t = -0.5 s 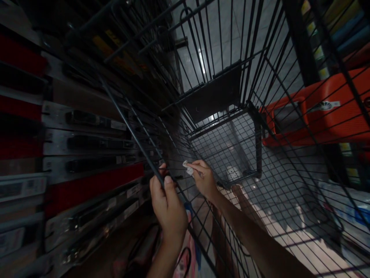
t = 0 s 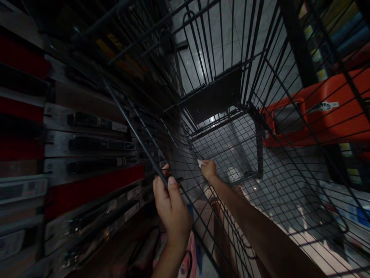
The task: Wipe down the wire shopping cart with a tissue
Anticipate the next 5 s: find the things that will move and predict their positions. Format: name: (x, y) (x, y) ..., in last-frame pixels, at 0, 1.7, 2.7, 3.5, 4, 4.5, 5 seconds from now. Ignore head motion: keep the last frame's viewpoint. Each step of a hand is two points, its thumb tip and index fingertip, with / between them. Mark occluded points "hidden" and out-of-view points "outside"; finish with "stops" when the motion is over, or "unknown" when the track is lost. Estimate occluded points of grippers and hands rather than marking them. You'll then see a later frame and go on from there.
crumpled white tissue: (201, 163) (197, 161) (191, 194) (209, 190) (209, 180) (208, 189) (195, 210)
left hand: (170, 178)/(168, 167) (170, 178)/(170, 167) (170, 176)/(169, 165) (170, 174)/(168, 164) (185, 201)/(180, 187) (184, 205)/(179, 189) (182, 205)/(178, 189)
right hand: (197, 158)/(199, 156) (190, 156)/(192, 154) (199, 200)/(190, 195) (211, 190)/(202, 187) (206, 180)/(207, 174) (206, 183)/(206, 180) (202, 220)/(189, 217)

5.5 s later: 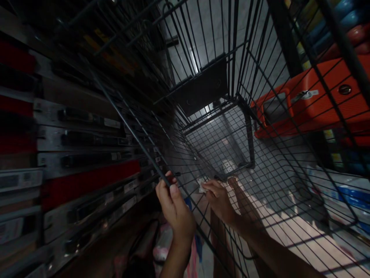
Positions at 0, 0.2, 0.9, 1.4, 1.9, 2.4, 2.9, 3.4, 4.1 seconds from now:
crumpled white tissue: (202, 185) (203, 184) (208, 175) (202, 184) (192, 204) (205, 185) (210, 181) (207, 186) (198, 200)
left hand: (171, 187)/(170, 176) (172, 187)/(171, 176) (172, 185)/(172, 176) (176, 193)/(176, 176) (186, 209)/(182, 190) (185, 211)/(181, 190) stops
right hand: (208, 192)/(198, 189) (207, 187)/(201, 185) (203, 172)/(204, 169) (200, 188)/(199, 189) (198, 211)/(187, 210) (209, 190)/(202, 188) (206, 178)/(207, 173) (204, 186)/(205, 184) (202, 208)/(198, 205)

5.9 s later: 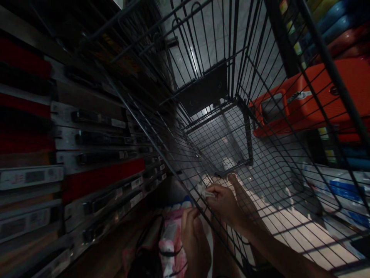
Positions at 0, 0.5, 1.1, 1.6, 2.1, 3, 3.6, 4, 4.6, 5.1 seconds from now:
crumpled white tissue: (203, 192) (205, 209) (202, 192) (193, 190) (189, 165) (215, 190) (214, 207) (199, 162) (207, 179) (196, 168)
left hand: (194, 215)/(202, 211) (194, 210)/(200, 209) (178, 174)/(184, 187) (179, 176)/(182, 190) (182, 174)/(187, 184) (180, 173)/(187, 188) stops
right hand: (207, 199)/(204, 198) (212, 215)/(204, 214) (208, 195)/(203, 193) (202, 196)/(193, 198) (198, 173)/(188, 166) (225, 194)/(212, 192) (224, 217)/(210, 215) (209, 170)/(197, 167) (215, 181)/(202, 179) (202, 175)/(189, 173)

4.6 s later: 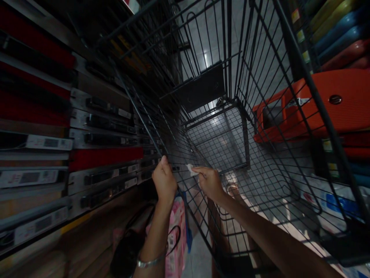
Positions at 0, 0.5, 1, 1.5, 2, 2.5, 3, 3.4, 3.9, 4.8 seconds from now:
crumpled white tissue: (192, 170) (184, 160) (192, 183) (188, 191) (197, 185) (200, 183) (196, 204) (203, 195) (204, 179) (195, 183)
left hand: (164, 157)/(169, 173) (164, 157)/(169, 173) (164, 156)/(170, 173) (179, 183)/(180, 181) (177, 183)/(181, 181) (177, 183)/(182, 181) (177, 182)/(183, 181) (177, 183)/(183, 181) stops
right hand: (199, 173)/(187, 170) (189, 167)/(178, 164) (198, 188)/(186, 184) (195, 198)/(182, 191) (201, 190)/(196, 190) (196, 188)/(193, 187) (196, 210)/(190, 209) (204, 197)/(201, 197) (199, 174)/(201, 170) (192, 183)/(194, 184)

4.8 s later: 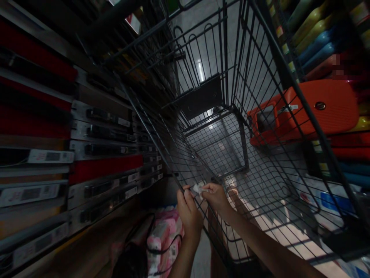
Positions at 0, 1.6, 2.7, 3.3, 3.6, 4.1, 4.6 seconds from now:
crumpled white tissue: (199, 189) (207, 170) hidden (205, 166) (201, 167) (193, 159) (198, 162)
left hand: (185, 191)/(190, 189) (194, 190)/(199, 191) (194, 190)/(198, 192) (194, 190)/(197, 190) stops
right hand: (195, 190)/(198, 191) (204, 166)/(205, 164) unknown

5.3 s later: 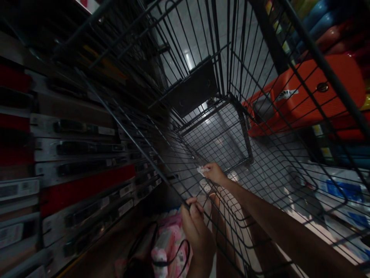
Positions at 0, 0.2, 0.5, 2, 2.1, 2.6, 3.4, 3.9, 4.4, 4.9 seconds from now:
crumpled white tissue: (202, 170) (203, 166) (204, 171) (211, 194) (209, 197) (211, 215) (219, 188) (221, 203) (218, 230) (215, 191)
left hand: (190, 205)/(194, 203) (190, 205)/(195, 203) (191, 205)/(195, 204) (185, 198)/(193, 194) (187, 200)/(191, 193) (191, 207)/(195, 197) (189, 205)/(184, 194) (195, 217)/(196, 204) (190, 218)/(193, 205) (190, 220)/(192, 206)
right hand: (198, 169)/(199, 166) (202, 166)/(201, 163) (200, 169)/(201, 165) (211, 195)/(211, 196) (214, 204)/(213, 209) (219, 231)/(210, 229) (213, 186)/(214, 181) (214, 204)/(215, 203) (222, 239)/(216, 235) (209, 188)/(210, 184)

